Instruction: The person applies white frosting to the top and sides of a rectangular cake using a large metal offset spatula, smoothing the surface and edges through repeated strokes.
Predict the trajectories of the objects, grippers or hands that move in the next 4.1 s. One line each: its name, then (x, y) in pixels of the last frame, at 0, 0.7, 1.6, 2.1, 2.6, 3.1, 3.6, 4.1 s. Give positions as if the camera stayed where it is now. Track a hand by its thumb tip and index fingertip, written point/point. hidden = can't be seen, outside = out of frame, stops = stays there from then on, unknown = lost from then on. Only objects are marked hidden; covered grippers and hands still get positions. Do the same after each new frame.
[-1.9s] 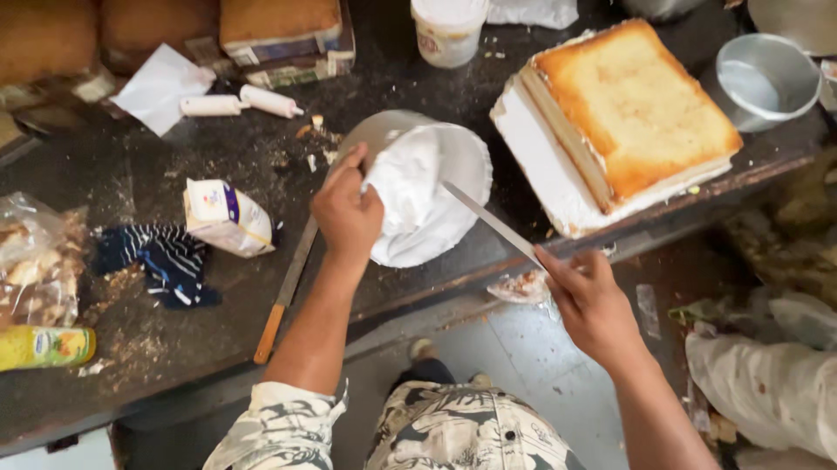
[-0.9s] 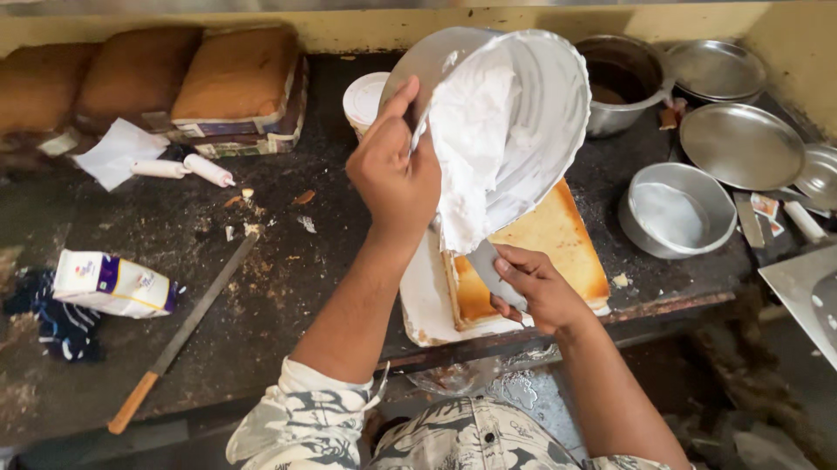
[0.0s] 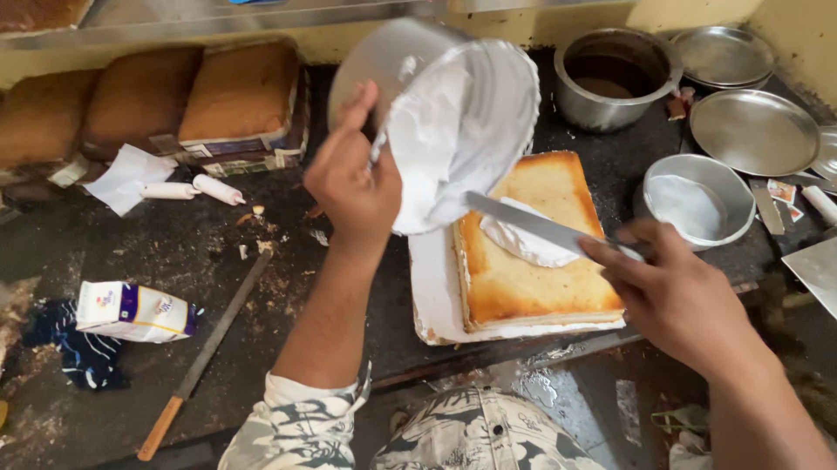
metal bowl of white frosting: (438, 120) (440, 129) (290, 259) (278, 276) stops
metal icing spatula: (547, 228) (479, 252) (606, 248) (593, 212) (573, 233) (550, 245) (562, 230) (598, 278)
rectangular cake on white board: (526, 248) (526, 248) (526, 248) (526, 248) (494, 217) (497, 231) (483, 224) (499, 215)
left hand: (377, 130)/(358, 171) (381, 163)/(371, 208) (246, 281)/(239, 273) (272, 357)/(262, 348) (408, 304)/(413, 303) (452, 317)/(458, 308) (454, 325)/(460, 322) (409, 315)/(419, 317)
right hand: (619, 275)/(594, 236) (494, 256)/(474, 243) (642, 300)/(638, 263) (634, 265)/(630, 231) (609, 259)/(596, 236) (594, 277)/(579, 258) (585, 281)/(577, 261) (615, 319)/(620, 295)

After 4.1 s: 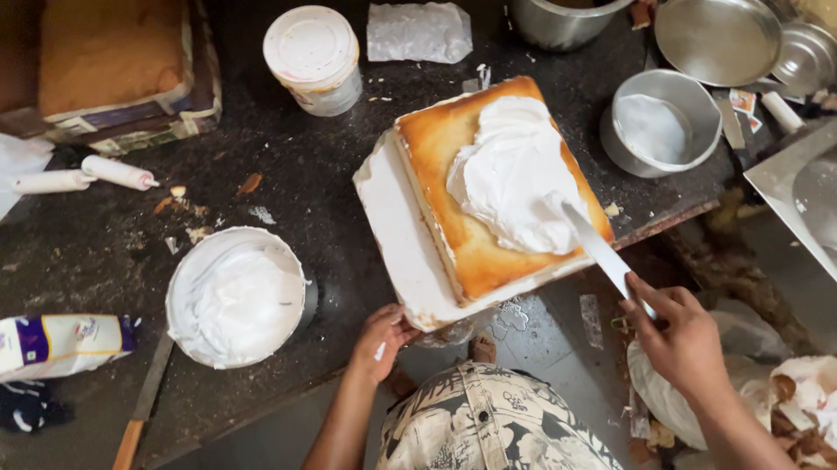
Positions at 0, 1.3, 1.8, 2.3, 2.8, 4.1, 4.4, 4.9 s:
metal icing spatula: (605, 257) (611, 238) (512, 218) (543, 199) (576, 221) (569, 225) (601, 239) (524, 238)
rectangular cake on white board: (492, 198) (500, 195) (497, 192) (495, 188) (493, 182) (468, 184) (473, 182) (476, 195)
left hand: (397, 310)/(408, 308) (373, 267)/(391, 256) (430, 282)/(435, 279) (447, 290)/(451, 290) (466, 296)/(474, 290) (488, 307)/(494, 309) (433, 287)/(445, 282) (413, 303)/(420, 298)
right hand: (627, 303)/(629, 275) (620, 286)/(618, 264) (557, 253)/(550, 241) (564, 246)/(559, 228) (598, 270)/(601, 240) (585, 283)/(576, 262) (624, 294)/(629, 265) (562, 276)/(559, 251)

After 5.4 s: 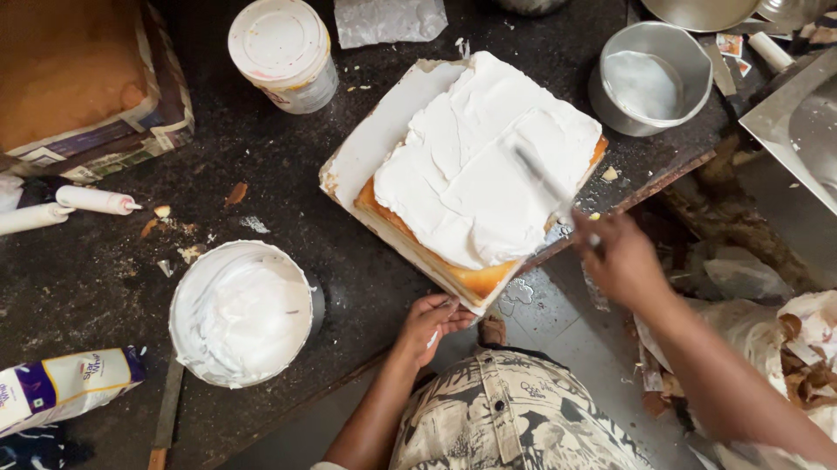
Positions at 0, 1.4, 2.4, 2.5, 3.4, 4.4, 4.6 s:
metal icing spatula: (553, 192) (572, 213) (590, 198) (568, 217) (563, 156) (580, 213) (582, 207)
rectangular cake on white board: (473, 178) (479, 168) (483, 168) (483, 165) (484, 157) (484, 151) (476, 155)
left hand: (454, 300)/(465, 300) (415, 298)/(426, 297) (463, 305)/(471, 298) (421, 283)/(442, 277) (450, 278)/(459, 275) (425, 267)/(441, 266) (394, 267)/(412, 264)
right hand: (572, 253)/(561, 221) (611, 258)/(612, 229) (617, 246)/(621, 213) (605, 263)/(605, 228) (572, 211)/(565, 185) (605, 261)/(607, 230) (606, 257)/(603, 234)

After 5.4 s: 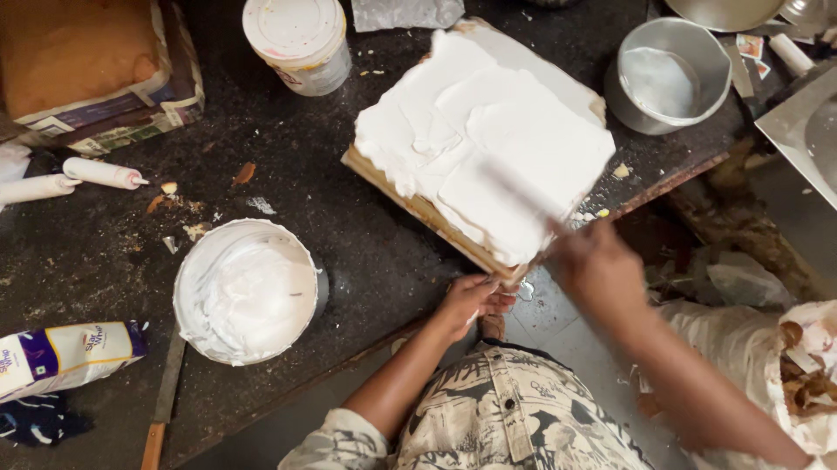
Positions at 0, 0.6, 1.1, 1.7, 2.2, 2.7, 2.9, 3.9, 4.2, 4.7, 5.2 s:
metal icing spatula: (536, 209) (613, 209) (476, 240) (525, 225) (621, 219) (620, 178) (554, 221) (640, 172) (611, 164) (471, 216) (582, 144)
rectangular cake on white board: (480, 150) (484, 156) (484, 161) (484, 159) (495, 158) (503, 158) (508, 157) (508, 149) (503, 152) (502, 152) (490, 153)
left hand: (497, 279)/(509, 280) (374, 263)/(403, 259) (446, 284)/(466, 286) (486, 293)/(497, 294) (377, 272)/(406, 266) (427, 284)/(440, 283) (446, 288)/(460, 294) (396, 253)/(415, 251) (410, 258)/(423, 254) (452, 277)/(462, 274) (489, 285)/(499, 289)
right hand: (560, 254)/(557, 223) (631, 259)/(630, 238) (513, 283)/(504, 255) (560, 273)/(549, 250) (638, 267)/(636, 245) (623, 241)/(620, 219) (597, 265)/(589, 244) (654, 225)/(659, 203) (626, 207)/(629, 188) (499, 255)/(496, 232) (589, 196)/(596, 168)

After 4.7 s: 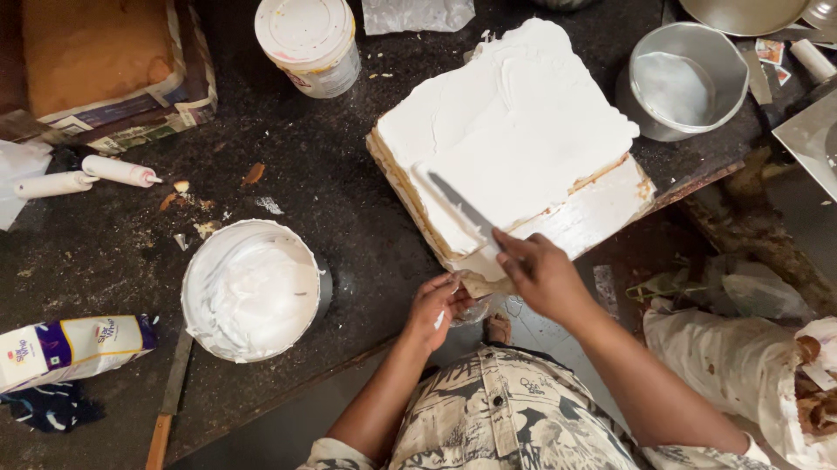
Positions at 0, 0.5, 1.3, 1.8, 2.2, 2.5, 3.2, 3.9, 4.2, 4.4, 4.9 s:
metal bowl of white frosting: (254, 290) (254, 290) (254, 290) (254, 290) (254, 290) (218, 302) (244, 302) (212, 280) stops
metal icing spatula: (475, 218) (589, 148) (545, 202) (389, 258) (264, 263) (389, 305) (339, 294) (401, 310) (505, 236) (533, 211) (542, 180)
rectangular cake on white board: (507, 154) (496, 155) (504, 144) (467, 154) (467, 154) (467, 154) (467, 154) (467, 154) (467, 154) (473, 165) (462, 186)
left hand: (455, 278)/(466, 275) (493, 288)/(503, 291) (425, 268)/(446, 269) (418, 293)/(432, 282) (249, 338)/(264, 332) (223, 336)/(220, 346) (252, 277)/(254, 270) (195, 293)/(159, 283) (371, 274)/(372, 252) (377, 268)/(400, 259) (358, 236)/(327, 219)
right hand: (502, 257)/(500, 234) (595, 200)/(603, 173) (563, 262)/(564, 236) (449, 303)/(419, 285) (320, 297)/(296, 273) (436, 333)/(416, 310) (370, 310)/(353, 295) (438, 337)/(422, 328) (524, 284)/(515, 248) (551, 259)/(544, 222) (561, 227)/(557, 190)

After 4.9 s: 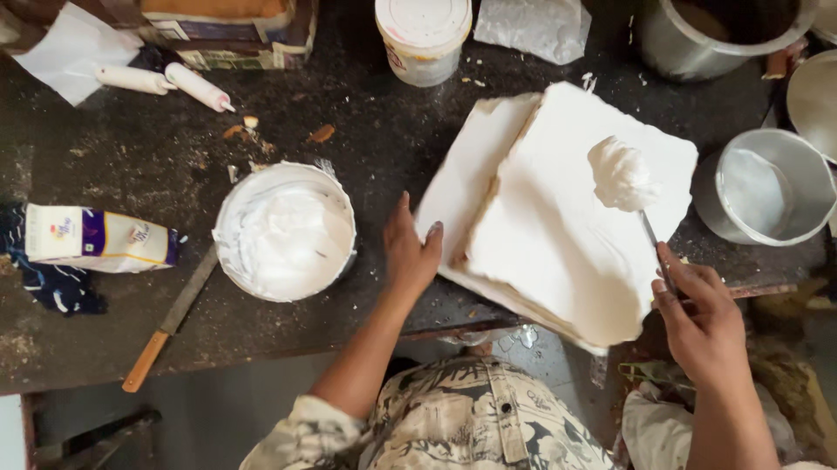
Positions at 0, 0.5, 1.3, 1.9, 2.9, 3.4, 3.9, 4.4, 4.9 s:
metal icing spatula: (651, 235) (542, 189) (522, 161) (482, 151) (527, 194) (533, 237) (516, 162) (497, 101) (500, 80)
rectangular cake on white board: (562, 215) (587, 209) (575, 208) (592, 212) (575, 186) (575, 189) (576, 192) stops
left hand: (440, 229)/(415, 203) (486, 276)/(488, 268) (494, 286)/(500, 284) (495, 276)/(499, 276) (496, 290)/(500, 284) (485, 282)/(489, 273) stops
right hand: (656, 285)/(663, 249) (559, 232)/(553, 201) (563, 175)/(550, 151) (533, 148)/(530, 139) (589, 208)/(578, 202) (597, 243)/(588, 236) (566, 163)/(567, 151) (536, 93)/(545, 91) (542, 64)/(550, 62)

